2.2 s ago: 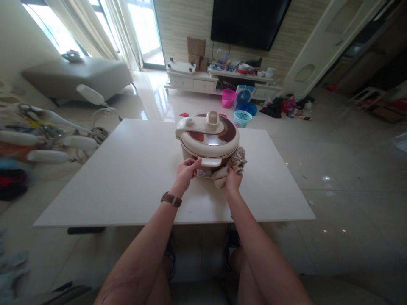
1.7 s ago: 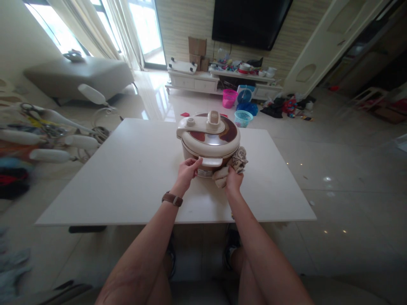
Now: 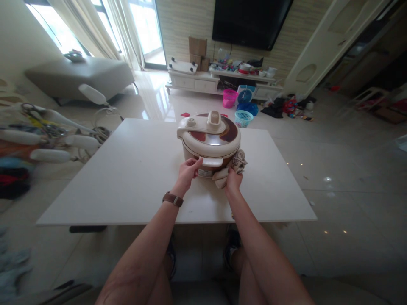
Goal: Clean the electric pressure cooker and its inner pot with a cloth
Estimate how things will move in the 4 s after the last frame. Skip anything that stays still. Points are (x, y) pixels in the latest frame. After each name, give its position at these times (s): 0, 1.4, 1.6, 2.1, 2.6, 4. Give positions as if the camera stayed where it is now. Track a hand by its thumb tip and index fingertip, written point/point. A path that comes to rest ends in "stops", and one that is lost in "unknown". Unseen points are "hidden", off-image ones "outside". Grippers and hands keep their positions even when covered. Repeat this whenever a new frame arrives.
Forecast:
beige electric pressure cooker body: (209, 164) (208, 165) (208, 165) (208, 165) (208, 164) (191, 168)
round pressure cooker lid: (211, 136) (211, 136) (211, 136) (211, 136) (211, 136) (190, 138)
beige and brown patterned cloth: (233, 168) (233, 167) (233, 167) (228, 171) (223, 172) (250, 173)
left hand: (204, 158)/(197, 167) (204, 157)/(198, 167) (204, 158)/(198, 167) (204, 158)/(198, 166) (204, 158)/(195, 168) (158, 155)/(158, 162)
right hand: (229, 168)/(230, 167) (229, 167)/(230, 167) (229, 167)/(230, 167) (224, 171)/(225, 170) (226, 170)/(230, 168) (253, 170)/(254, 167)

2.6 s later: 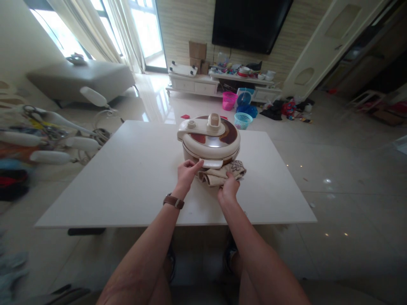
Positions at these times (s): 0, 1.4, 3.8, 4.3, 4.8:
beige electric pressure cooker body: (209, 166) (192, 170) (190, 177) (192, 177) (183, 177)
round pressure cooker lid: (211, 138) (190, 140) (189, 145) (189, 145) (184, 145)
beige and brown patterned cloth: (223, 174) (250, 175) (264, 193) (257, 199) (257, 199)
left hand: (204, 160)/(195, 170) (159, 157)/(158, 164) (172, 172)/(164, 160) (174, 172)/(164, 161) (177, 172)/(162, 158)
right hand: (226, 172)/(230, 170) (253, 172)/(253, 169) (277, 193)/(280, 191) (224, 144)/(226, 136) (177, 131)/(184, 125)

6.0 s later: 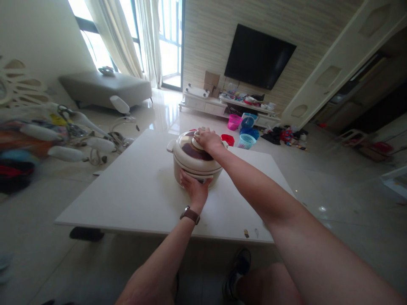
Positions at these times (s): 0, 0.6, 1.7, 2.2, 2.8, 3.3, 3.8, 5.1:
beige electric pressure cooker body: (195, 176) (196, 176) (195, 176) (194, 176) (196, 175) (181, 168) (183, 160) (174, 153)
round pressure cooker lid: (198, 150) (199, 150) (199, 148) (198, 150) (196, 150) (179, 144) (181, 130) (248, 205)
left hand: (210, 177)/(181, 168) (212, 177)/(179, 168) (212, 176)/(180, 168) (211, 177)/(180, 169) (209, 177)/(177, 166) (192, 170)/(160, 160) (191, 168)/(161, 161) (226, 204)/(231, 205)
right hand: (193, 137)/(198, 133) (196, 137)/(200, 134) (193, 135)/(199, 134) (192, 131)/(200, 131) (191, 132)/(200, 132) (176, 126)/(185, 124) (178, 111)/(190, 109) unknown

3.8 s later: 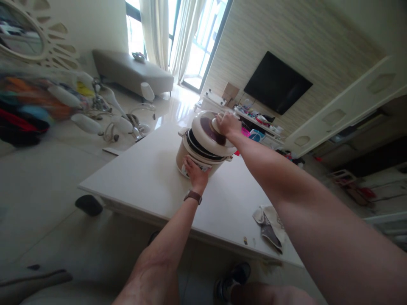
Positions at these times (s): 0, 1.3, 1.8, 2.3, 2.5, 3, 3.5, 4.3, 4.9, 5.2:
beige electric pressure cooker body: (199, 159) (195, 151) stops
round pressure cooker lid: (213, 133) (256, 216) (246, 211) (237, 206) (232, 205) (235, 206) (237, 208) (247, 210) stops
beige and brown patterned cloth: (270, 227) (270, 227) (270, 227) (270, 227) (270, 227) (268, 222) (277, 210) (239, 200) stops
left hand: (211, 168)/(187, 155) (237, 208)/(241, 210) (229, 205)/(227, 202) (222, 206)/(219, 203) unknown

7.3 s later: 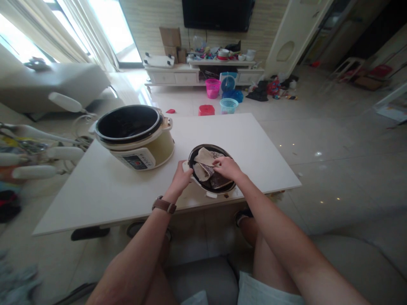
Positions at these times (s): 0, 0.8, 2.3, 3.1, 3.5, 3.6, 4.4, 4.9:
right hand: (215, 167)/(212, 165) (211, 166)/(208, 165) (217, 170)/(213, 160) (210, 173)/(208, 169) (214, 166)/(211, 155) (212, 169)/(204, 157) (216, 169)/(208, 157) (214, 164)/(212, 159)

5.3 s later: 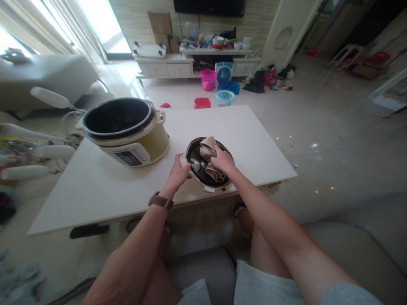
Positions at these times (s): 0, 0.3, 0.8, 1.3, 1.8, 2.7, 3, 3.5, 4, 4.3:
round pressure cooker lid: (210, 163) (210, 163) (210, 163) (211, 163) (210, 163) (212, 163) (211, 163) (207, 162) (200, 165) (200, 168)
beige and brown patterned cloth: (211, 157) (205, 158) (211, 158) (211, 153) (213, 148) (207, 157) (205, 161) (202, 162) (208, 154) (205, 151)
left hand: (193, 164)/(188, 156) (192, 164)/(187, 156) (193, 164)/(188, 155) (194, 165)/(190, 155) (193, 165)/(189, 156) (194, 165)/(190, 155) (193, 165)/(188, 156) (187, 165)/(181, 158) (183, 165)/(173, 160) (175, 152)/(177, 152)
right hand: (213, 157)/(212, 146) (209, 166)/(202, 155) (213, 164)/(210, 156) (212, 151)/(211, 144) (215, 148)/(214, 140) (209, 159)/(207, 151) (208, 165)/(205, 159) (205, 164)/(199, 158) (214, 147)/(211, 143) (213, 146)/(209, 144)

